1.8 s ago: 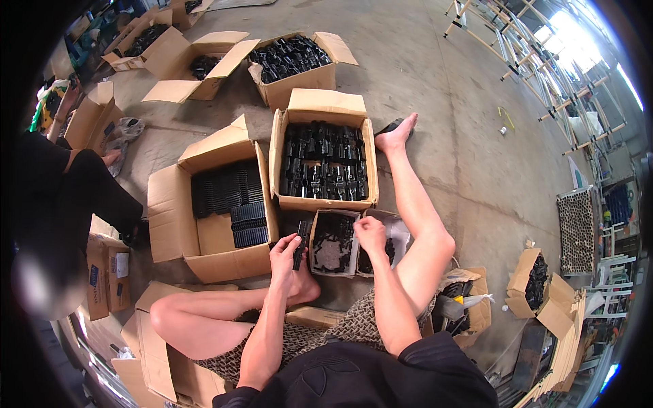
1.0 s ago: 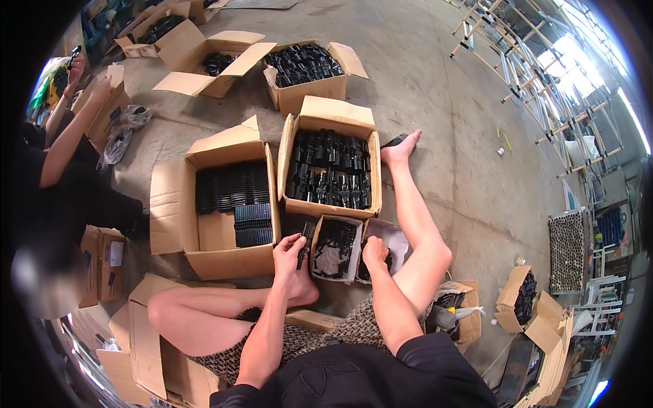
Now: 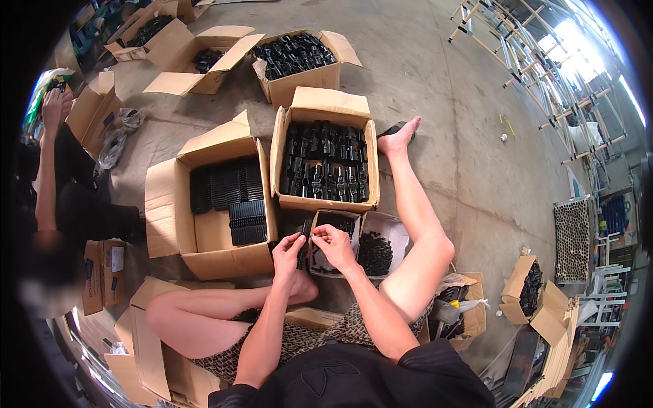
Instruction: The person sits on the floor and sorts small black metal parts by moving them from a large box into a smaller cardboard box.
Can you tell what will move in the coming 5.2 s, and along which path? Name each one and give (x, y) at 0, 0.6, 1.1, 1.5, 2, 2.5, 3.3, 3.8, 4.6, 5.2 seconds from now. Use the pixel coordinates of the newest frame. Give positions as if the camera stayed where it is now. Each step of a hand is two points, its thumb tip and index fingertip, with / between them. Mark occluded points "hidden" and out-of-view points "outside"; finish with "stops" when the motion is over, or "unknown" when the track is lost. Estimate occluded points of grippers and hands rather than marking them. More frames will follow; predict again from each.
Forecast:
black metal tube clamp: (304, 241) (304, 239) (303, 239) (305, 239) (304, 239) (306, 238) (306, 239) (305, 241) (321, 220) (311, 180)
left hand: (302, 237)/(302, 233) (303, 237)/(302, 233) (301, 238)/(299, 233) (304, 239)/(301, 234) (301, 239)/(299, 234) (302, 239)/(300, 234) (304, 239)/(302, 234) (303, 238)/(302, 234) (271, 224)/(266, 214) (235, 229)/(231, 230)
right hand: (313, 238)/(315, 232) (312, 239)/(314, 236) (311, 239)/(312, 235) (313, 237)/(314, 235) (310, 241)/(310, 235) (312, 234)/(315, 232) (313, 237)/(316, 238) (312, 236)/(316, 240) (321, 214)/(320, 221) (322, 194)/(323, 190)

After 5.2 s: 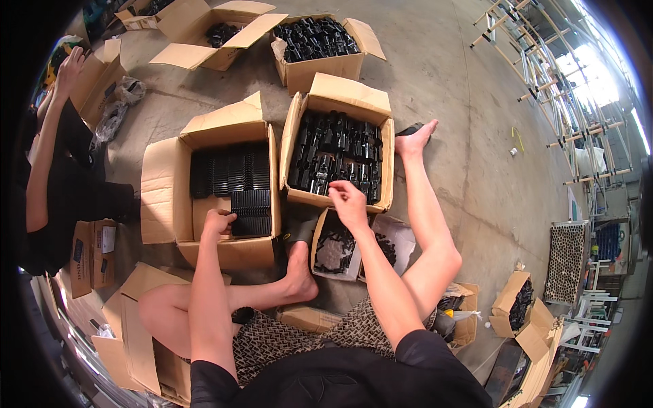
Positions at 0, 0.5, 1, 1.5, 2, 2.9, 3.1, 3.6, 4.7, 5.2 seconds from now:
black metal tube clamp: hidden hidden hidden hidden (226, 211) (294, 246) stops
left hand: (234, 216)/(230, 216) (229, 213)/(229, 213) (228, 211)/(229, 210) (229, 212)/(228, 211) (226, 208)/(218, 208) (294, 250)/(293, 225) (299, 246)/(297, 225) (305, 252)/(294, 235) stops
right hand: (332, 190)/(333, 185) (324, 240)/(325, 236) (325, 244)/(326, 247) (323, 245)/(325, 250) (326, 247)/(329, 242) (309, 236)/(310, 230) (304, 238)/(305, 233) (310, 241)/(309, 243) stops

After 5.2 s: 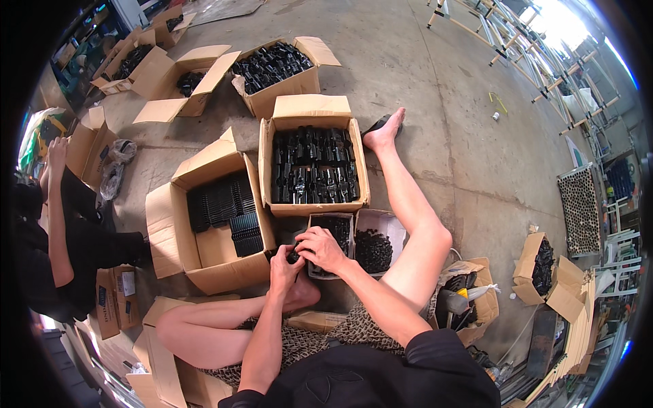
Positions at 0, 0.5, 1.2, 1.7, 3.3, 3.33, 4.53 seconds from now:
left hand: (303, 256)/(293, 248) (302, 251)/(295, 242) (295, 247)/(290, 246) (293, 247)/(292, 247) (287, 244)/(289, 246) (288, 244)/(290, 246) (298, 244)/(298, 246)
right hand: (303, 254)/(301, 249) (308, 246)/(306, 233) (309, 252)/(306, 245) (308, 250)/(306, 240) (301, 247)/(305, 229) (301, 247)/(305, 229) (380, 236)/(381, 232)

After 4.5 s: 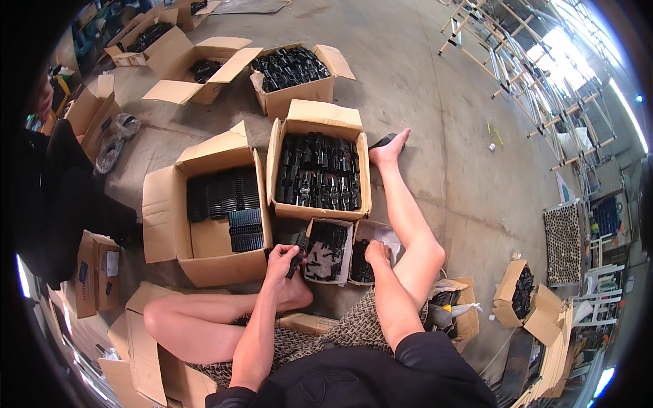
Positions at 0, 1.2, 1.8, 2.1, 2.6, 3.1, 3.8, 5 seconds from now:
black metal tube clamp: (295, 263) (297, 252) (298, 251) (297, 252) (300, 250) (300, 251) (301, 255) hidden
left hand: (296, 246)/(294, 248) (295, 243)/(293, 244) (295, 243)/(293, 245) (294, 243)/(292, 244) (296, 245)/(293, 246) (297, 245)/(295, 246) (300, 245)/(298, 247) (373, 208)/(364, 201)
right hand: (372, 248)/(373, 244) (306, 241)/(308, 240) (307, 246)/(308, 241) (305, 247)/(305, 242) (307, 241)/(310, 247) (306, 247)/(310, 250) (314, 242)/(316, 231) (333, 232)/(347, 208)

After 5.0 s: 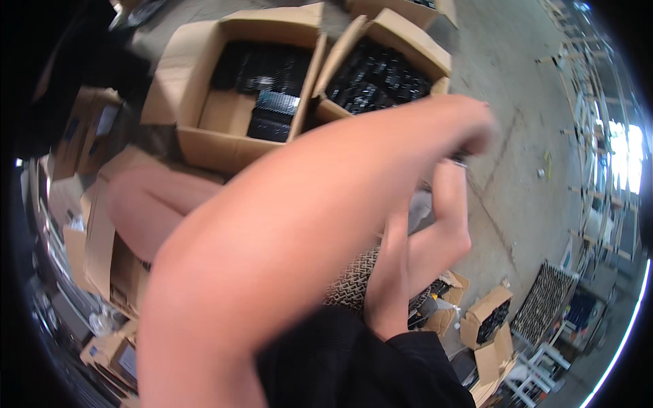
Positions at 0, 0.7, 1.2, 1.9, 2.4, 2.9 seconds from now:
black metal tube clamp: hidden (346, 149) (307, 130) (326, 168) stops
left hand: (441, 161)/(433, 147) (347, 157)/(344, 141) (306, 139)/(307, 132) (322, 179)/(322, 158) (320, 183)/(324, 161) (324, 180)/(330, 159)
right hand: (379, 162)/(404, 144) (332, 174)/(327, 159) (344, 184)/(345, 183) (353, 184)/(356, 179) (333, 175)/(336, 171) (335, 168)/(339, 164)

